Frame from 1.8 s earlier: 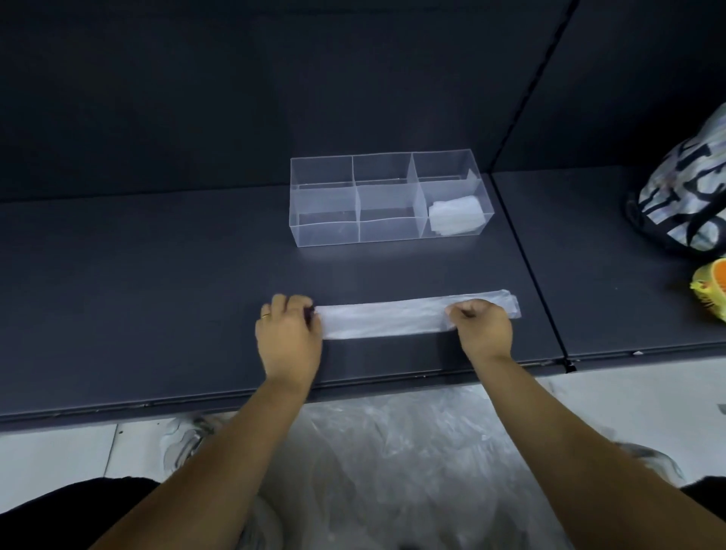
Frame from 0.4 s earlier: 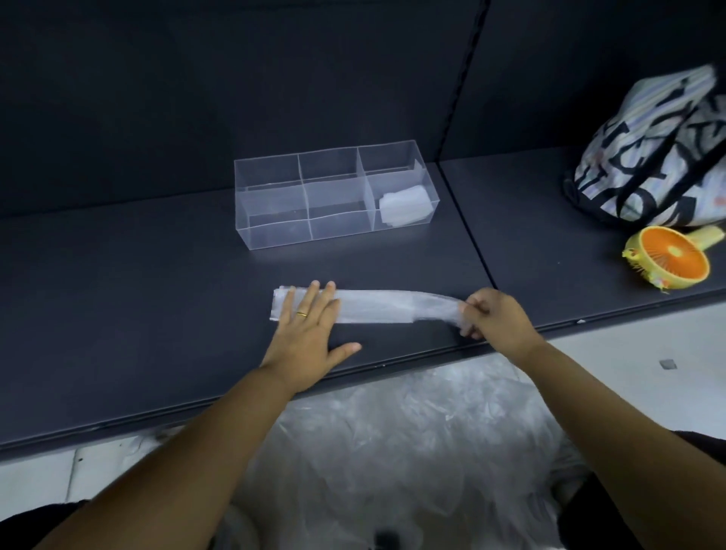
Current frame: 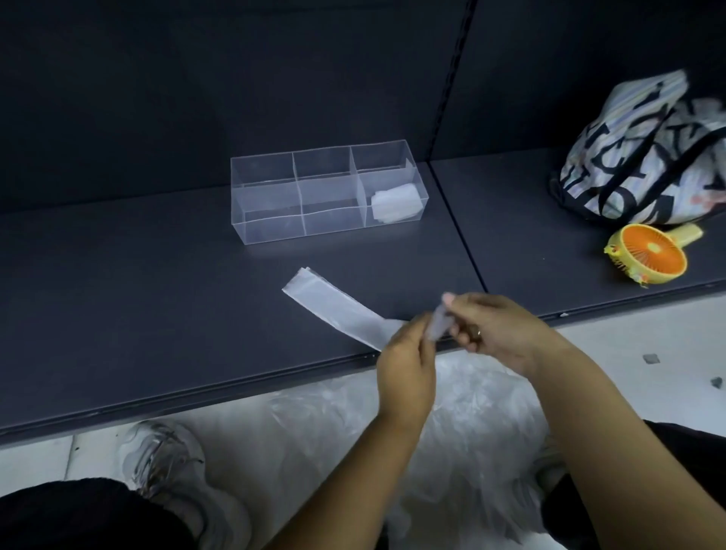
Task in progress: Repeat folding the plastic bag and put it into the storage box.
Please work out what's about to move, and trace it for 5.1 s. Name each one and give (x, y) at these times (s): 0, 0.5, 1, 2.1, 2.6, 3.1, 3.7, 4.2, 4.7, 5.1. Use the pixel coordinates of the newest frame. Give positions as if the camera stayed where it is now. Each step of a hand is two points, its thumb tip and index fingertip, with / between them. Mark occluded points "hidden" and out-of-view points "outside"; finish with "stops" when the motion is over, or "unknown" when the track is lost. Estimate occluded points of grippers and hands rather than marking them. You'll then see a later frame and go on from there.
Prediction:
translucent plastic bag: (369, 327) (354, 312) (347, 316) (347, 309) (350, 307) (344, 310) (356, 264) (393, 196) (385, 199) (385, 199)
left hand: (431, 326)/(436, 305) (349, 284)/(365, 285) (302, 275)/(307, 264) (323, 283)/(322, 275) (355, 325)/(340, 281) (357, 328)/(310, 290) (356, 261)/(356, 248) (353, 236)/(334, 199) (331, 315)/(304, 284) (336, 358)/(311, 315)
right hand: (440, 297)/(438, 313) (371, 311)/(370, 330) (373, 333)/(377, 329) (364, 315)/(360, 315) (363, 317)/(380, 309) (358, 313)/(362, 315) (367, 263)/(367, 251) (414, 189)/(421, 192) (419, 230)/(426, 240) (412, 414)/(435, 391)

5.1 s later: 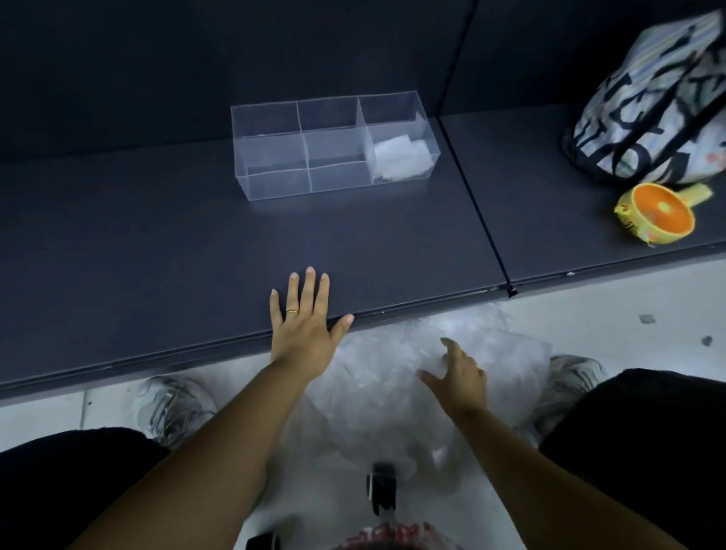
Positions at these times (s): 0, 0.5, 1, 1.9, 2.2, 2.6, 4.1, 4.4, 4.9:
translucent plastic bag: hidden (446, 336) (444, 364) (452, 383) (433, 386) (406, 345) (324, 310) (319, 303) (335, 268)
left hand: (347, 314)/(320, 272) (350, 273)/(339, 271) (345, 353)/(346, 351) (408, 359)/(404, 368) (376, 337)/(375, 344) (324, 315)/(340, 319) (249, 253)/(254, 257) (249, 250)/(250, 250) (266, 213)/(261, 215)
right hand: (419, 369)/(440, 348) (490, 255)/(531, 292) (527, 290)/(558, 336) (520, 313)/(526, 360) (519, 307)/(519, 315) (476, 310)/(467, 321) (478, 247)/(479, 254) (421, 301)/(429, 297) (464, 204)/(468, 193)

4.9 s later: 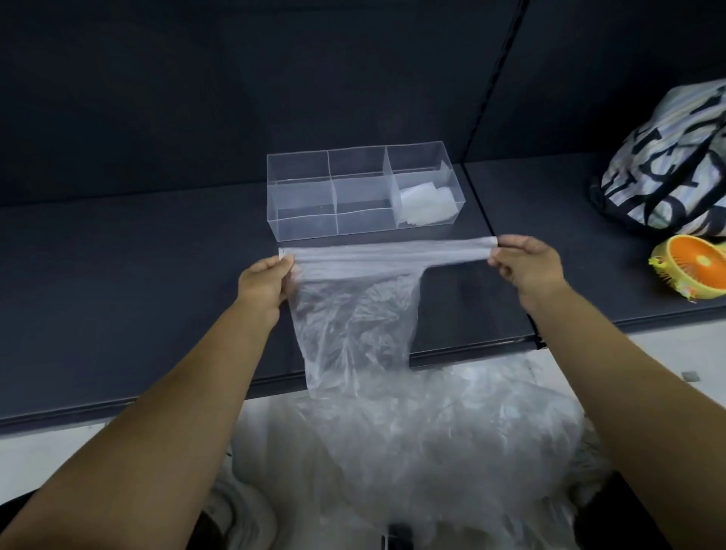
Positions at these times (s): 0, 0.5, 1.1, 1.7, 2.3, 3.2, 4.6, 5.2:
translucent plastic bag: (357, 312) (348, 329) (358, 346) (370, 328) (361, 323) (372, 317) (354, 290) (359, 290)
left hand: (294, 256)/(289, 257) (258, 349)/(268, 358) (310, 385)/(310, 397) (308, 361)/(309, 373) (313, 324)/(301, 298) (334, 297)/(315, 264) (293, 272)/(292, 277) (335, 294)/(325, 263)
right hand: (490, 253)/(494, 241) (450, 381)/(444, 405) (457, 366)/(467, 377) (498, 352)/(504, 347) (378, 318)/(381, 290) (398, 278)/(416, 246) (462, 254)/(464, 264) (455, 254)/(460, 263)

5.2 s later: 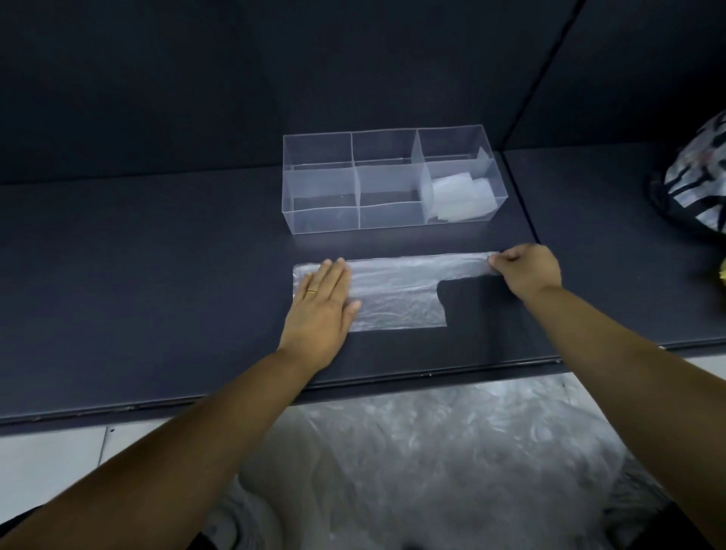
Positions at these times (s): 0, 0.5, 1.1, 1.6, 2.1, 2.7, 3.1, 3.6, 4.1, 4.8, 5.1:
translucent plastic bag: (380, 291) (377, 285) (383, 291) (390, 296) (391, 305) (394, 301) (406, 299) (402, 301) (412, 310) (430, 306) (404, 317)
left hand: (355, 297)/(345, 261) (359, 309)/(342, 265) (382, 332)/(367, 290) (364, 354)/(383, 335) (329, 321)/(329, 324) (352, 320)/(342, 290) (369, 341)/(346, 294) (376, 337)/(345, 301) (363, 336)/(354, 285) (450, 301)/(467, 296) (389, 298)/(402, 293)
right hand: (491, 256)/(495, 266) (359, 291)/(368, 258) (439, 333)/(443, 322) (448, 324)/(460, 298) (440, 304)/(438, 308) (438, 291)/(440, 289) (366, 337)/(373, 295) (495, 276)/(499, 265) (513, 315)/(512, 317) (517, 251)/(462, 271) (430, 326)/(430, 326)

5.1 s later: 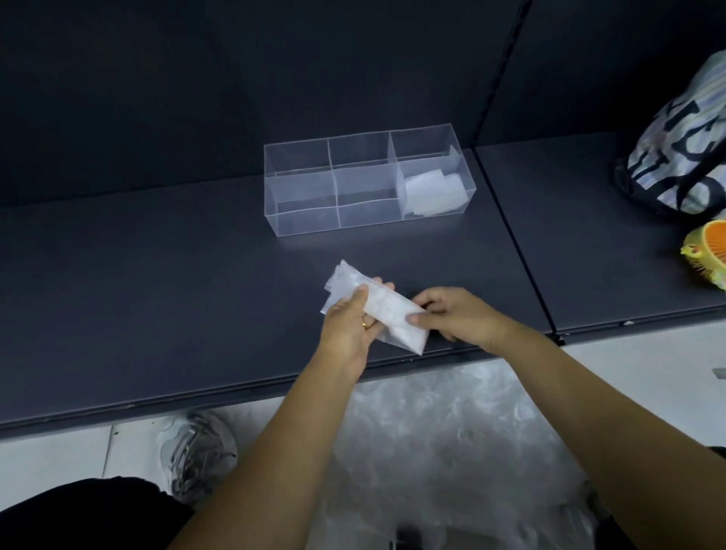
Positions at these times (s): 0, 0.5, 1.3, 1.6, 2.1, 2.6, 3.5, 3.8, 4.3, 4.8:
translucent plastic bag: (382, 306) (389, 316) (389, 309) (391, 308) (389, 310) (389, 310) (407, 270) (421, 179) (433, 184) (443, 185)
left hand: (367, 289)/(379, 284) (347, 288)/(346, 272) (386, 308)/(394, 319) (375, 289)/(365, 280) (389, 319)/(379, 283) (395, 329)/(362, 274) (414, 271)/(408, 249) (358, 186)/(356, 175) (385, 232)/(366, 186) (372, 361)/(344, 322)
right hand: (406, 313)/(407, 313) (421, 326)/(424, 316) (401, 322)/(401, 313) (404, 314)/(407, 317) (395, 311)/(409, 304) (419, 310)/(425, 308) (418, 266)/(416, 267) (430, 176)/(436, 185) (450, 175)/(466, 157) (447, 421)/(469, 406)

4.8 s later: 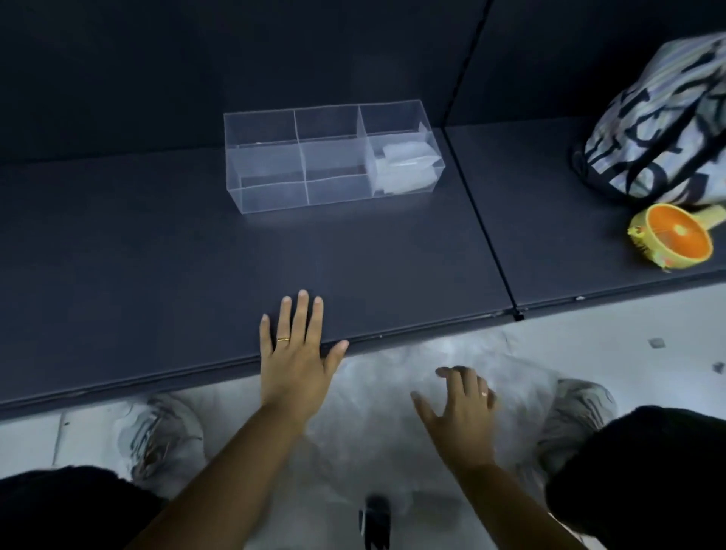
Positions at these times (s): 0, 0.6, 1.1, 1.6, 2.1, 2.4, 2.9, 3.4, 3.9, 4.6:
translucent plastic bag: hidden (454, 371) (370, 373) (372, 424) (412, 468) (426, 408) (451, 390) (452, 406) (410, 407) (360, 376)
left hand: (342, 339)/(313, 300) (398, 346)/(377, 294) (324, 335)/(333, 345) (288, 317)/(257, 301) (360, 340)/(358, 358) (457, 390)/(406, 313) (384, 339)/(378, 342) (381, 340)/(386, 351) (300, 335)/(295, 326) (267, 281)/(274, 292)
right hand: (414, 394)/(435, 380) (500, 266)/(505, 295) (437, 448)/(449, 320) (435, 368)/(441, 389) (503, 325)/(500, 328) (504, 327)/(493, 311) (567, 318)/(541, 295) (571, 322)/(540, 277) (498, 331)/(498, 348) (537, 322)/(524, 311)

